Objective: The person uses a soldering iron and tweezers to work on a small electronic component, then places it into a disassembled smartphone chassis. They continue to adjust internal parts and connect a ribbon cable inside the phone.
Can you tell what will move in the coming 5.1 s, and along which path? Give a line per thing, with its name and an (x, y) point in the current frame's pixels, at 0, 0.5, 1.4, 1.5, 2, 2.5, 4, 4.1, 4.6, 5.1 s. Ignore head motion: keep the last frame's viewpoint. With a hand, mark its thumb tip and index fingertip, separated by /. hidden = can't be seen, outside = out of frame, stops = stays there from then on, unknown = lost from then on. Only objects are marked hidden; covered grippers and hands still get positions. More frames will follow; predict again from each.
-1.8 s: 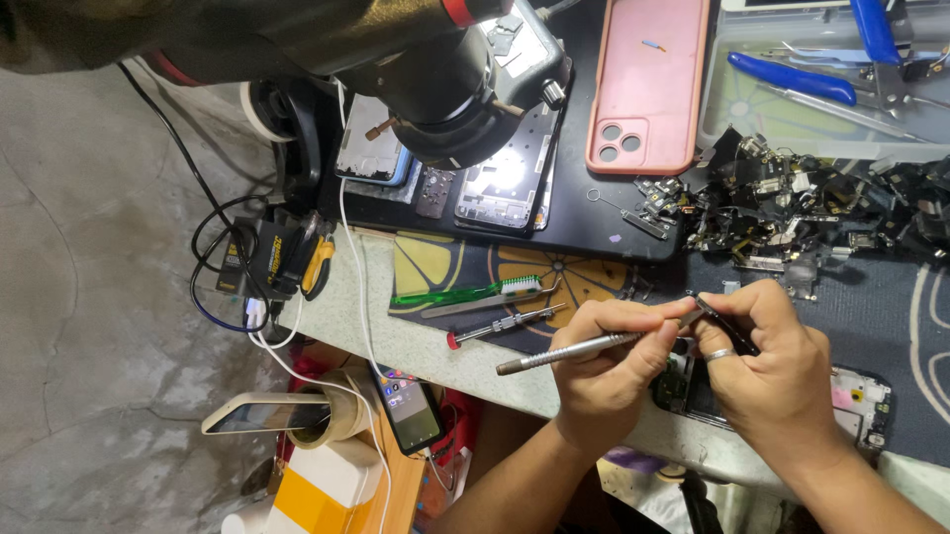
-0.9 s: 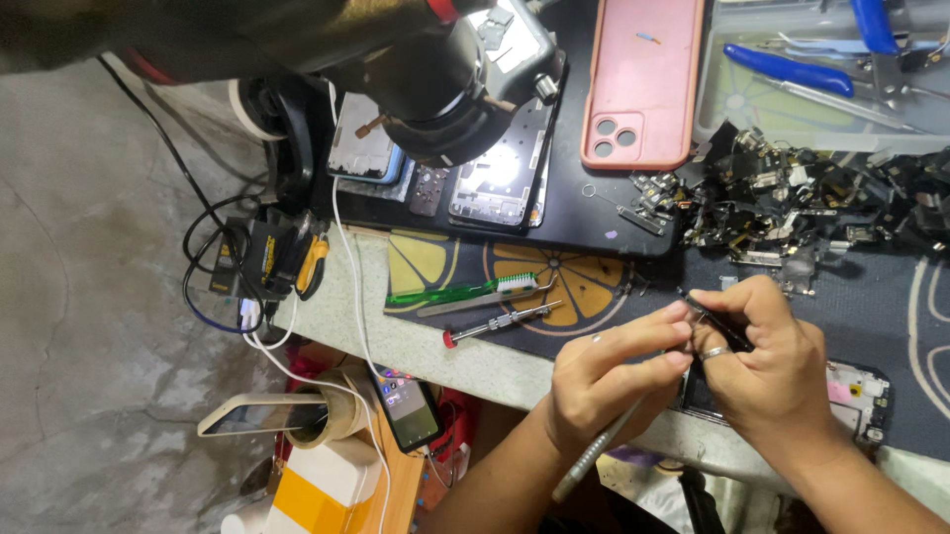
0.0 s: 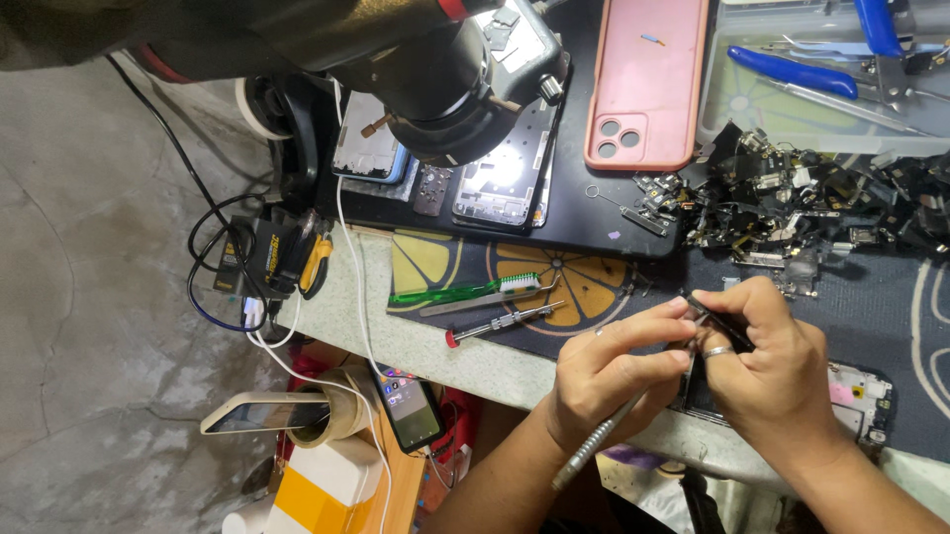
silver precision knife: (616, 418) (613, 415) (609, 410) (612, 411) (606, 409) (608, 402) (624, 428) (630, 431) (608, 408) (625, 423)
left hand: (680, 354)/(680, 355) (678, 348)/(676, 345) (682, 354)/(673, 351) (679, 353)/(676, 353) (680, 350)/(671, 346) (676, 340)/(666, 336) (684, 358)/(677, 358) (685, 358)/(679, 355) (679, 350)/(668, 345) (683, 349)/(680, 352)

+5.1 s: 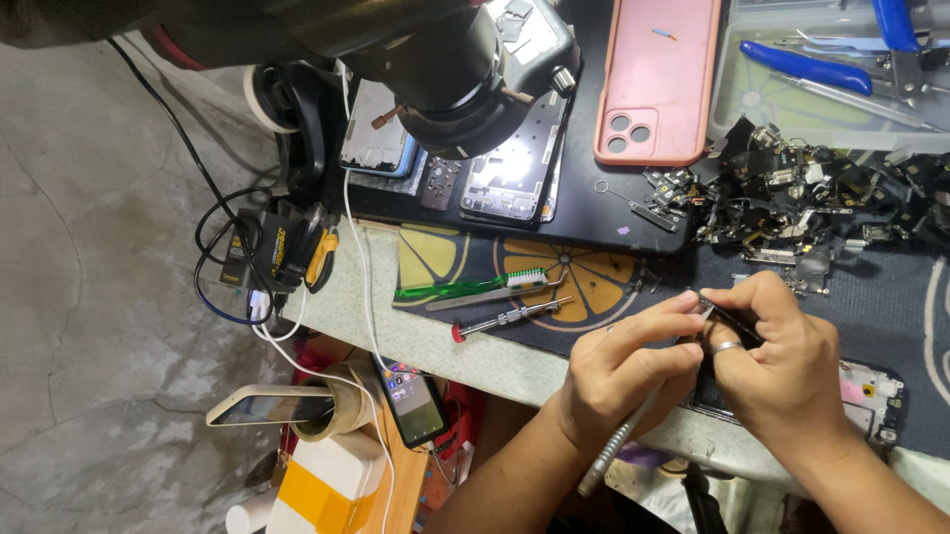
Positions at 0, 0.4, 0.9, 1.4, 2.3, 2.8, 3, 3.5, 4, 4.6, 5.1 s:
silver precision knife: (632, 418) (622, 411) (634, 412) (631, 389) (656, 390) (614, 369) (616, 369) (604, 371) (602, 363) (588, 317) (592, 324)
left hand: (692, 345)/(689, 348) (690, 349)/(684, 349) (694, 345)/(685, 341) (664, 317)/(678, 299) (671, 304)/(663, 302) (622, 281)/(616, 283) (628, 279)/(622, 281) (621, 288)/(623, 271) (634, 309)/(651, 290) (653, 305)/(651, 282) (660, 308)/(653, 280)
right hand: (714, 318)/(720, 304) (715, 316)/(718, 302) (709, 313)/(716, 304) (710, 320)/(711, 301) (703, 334)/(699, 311) (700, 329)/(698, 314) (708, 327)/(698, 309) (698, 312)/(703, 306) (709, 300)/(720, 287) (708, 301)/(702, 255) (704, 304)/(698, 257)

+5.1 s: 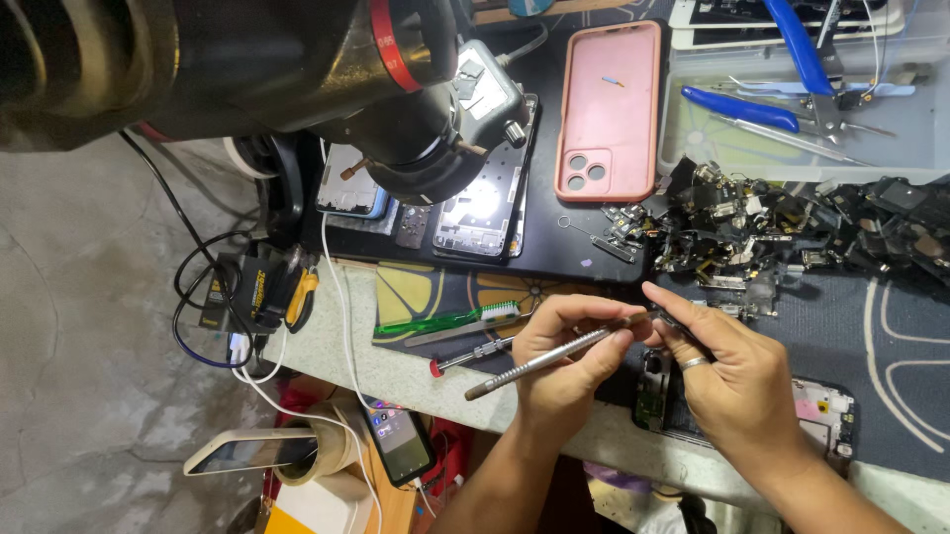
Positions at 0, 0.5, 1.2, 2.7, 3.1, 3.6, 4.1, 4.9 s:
silver precision knife: (558, 355) (548, 336) (586, 399) (615, 432) stops
left hand: (620, 337)/(611, 310) (622, 332)/(586, 317) (658, 351)/(641, 336) (664, 356)/(657, 352) (666, 357)/(652, 353) (665, 354)/(650, 356) stops
right hand: (662, 331)/(652, 286) (664, 334)/(652, 289) (668, 334)/(657, 286) (686, 343)/(659, 293) (685, 337)/(659, 293) (687, 342)/(657, 295) (694, 350)/(658, 297) (697, 353)/(661, 298)

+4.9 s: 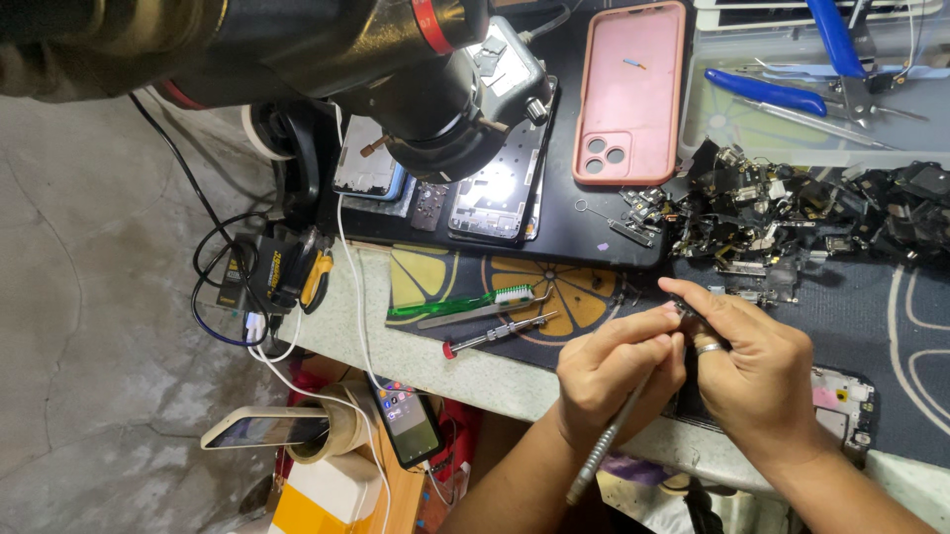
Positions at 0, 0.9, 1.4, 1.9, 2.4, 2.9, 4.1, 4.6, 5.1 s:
silver precision knife: (625, 411) (639, 421) (631, 414) (628, 417) (644, 411) (592, 383) (632, 403) (637, 417) (597, 393)
small black phone component: (702, 323) (699, 321) (700, 324) (699, 325) (694, 326) (697, 323) (683, 328) stops
left hand: (680, 336)/(665, 342) (683, 332)/(671, 339) (684, 341)/(672, 345) (675, 330)/(663, 336) (676, 330)/(672, 331) (648, 307)/(644, 295) (653, 322)/(644, 313) (662, 336)/(654, 325) (625, 312)/(613, 309)
right hand: (710, 336)/(675, 281) (709, 334)/(674, 280) (707, 341)/(673, 283) (709, 339)/(672, 280) (702, 340)/(667, 288) (702, 333)/(669, 276) (683, 336)/(664, 291) (687, 337)/(659, 286) (683, 336)/(657, 287)

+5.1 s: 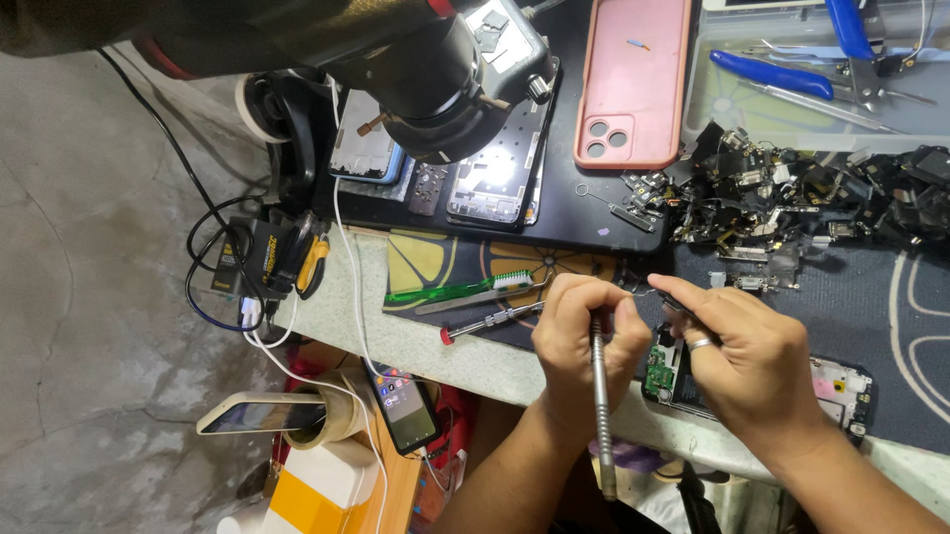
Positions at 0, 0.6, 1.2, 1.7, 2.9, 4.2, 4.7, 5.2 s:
silver precision knife: (600, 383) (608, 367) (594, 367) (625, 366) (616, 390) (617, 395) stops
small black phone component: (690, 317) (708, 315) (718, 306) (718, 303) (707, 303) stops
left hand: (629, 300)/(618, 297) (613, 284)/(612, 269) (622, 281)/(607, 286) (644, 287)/(626, 290) (682, 323)/(670, 313) stops
right hand: (688, 326)/(662, 276) (676, 312)/(664, 279) (686, 303)/(676, 268) (688, 296)/(678, 265) (695, 310)/(675, 260) stops

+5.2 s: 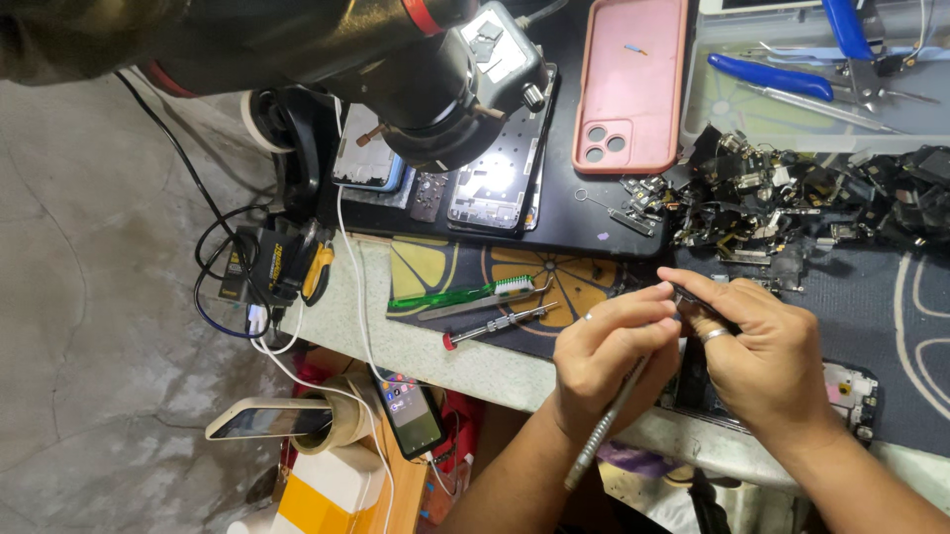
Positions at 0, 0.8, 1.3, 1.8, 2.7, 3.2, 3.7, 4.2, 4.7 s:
silver precision knife: (617, 405) (610, 400) (603, 394) (584, 381) (562, 370) (450, 282) (478, 286) hidden hidden
green toothbrush: (462, 295) (462, 295) (462, 295) (462, 295) (462, 295) (462, 295) (462, 295) (450, 303) (516, 309)
left hand: (676, 323)/(668, 324) (666, 323)/(659, 321) (666, 321)/(655, 321) (673, 334)/(659, 329) (616, 300)/(602, 298) (477, 291)/(437, 283) (471, 307)/(474, 287) (459, 313)/(474, 289) (533, 309)/(532, 299)
right hand: (702, 316)/(675, 270) (711, 324)/(671, 266) (711, 325)/(669, 267) (706, 323)/(672, 264) (687, 299)/(674, 267) (669, 299)/(664, 273) (654, 303)/(656, 277) (658, 311)/(654, 277) (659, 318)/(655, 285)

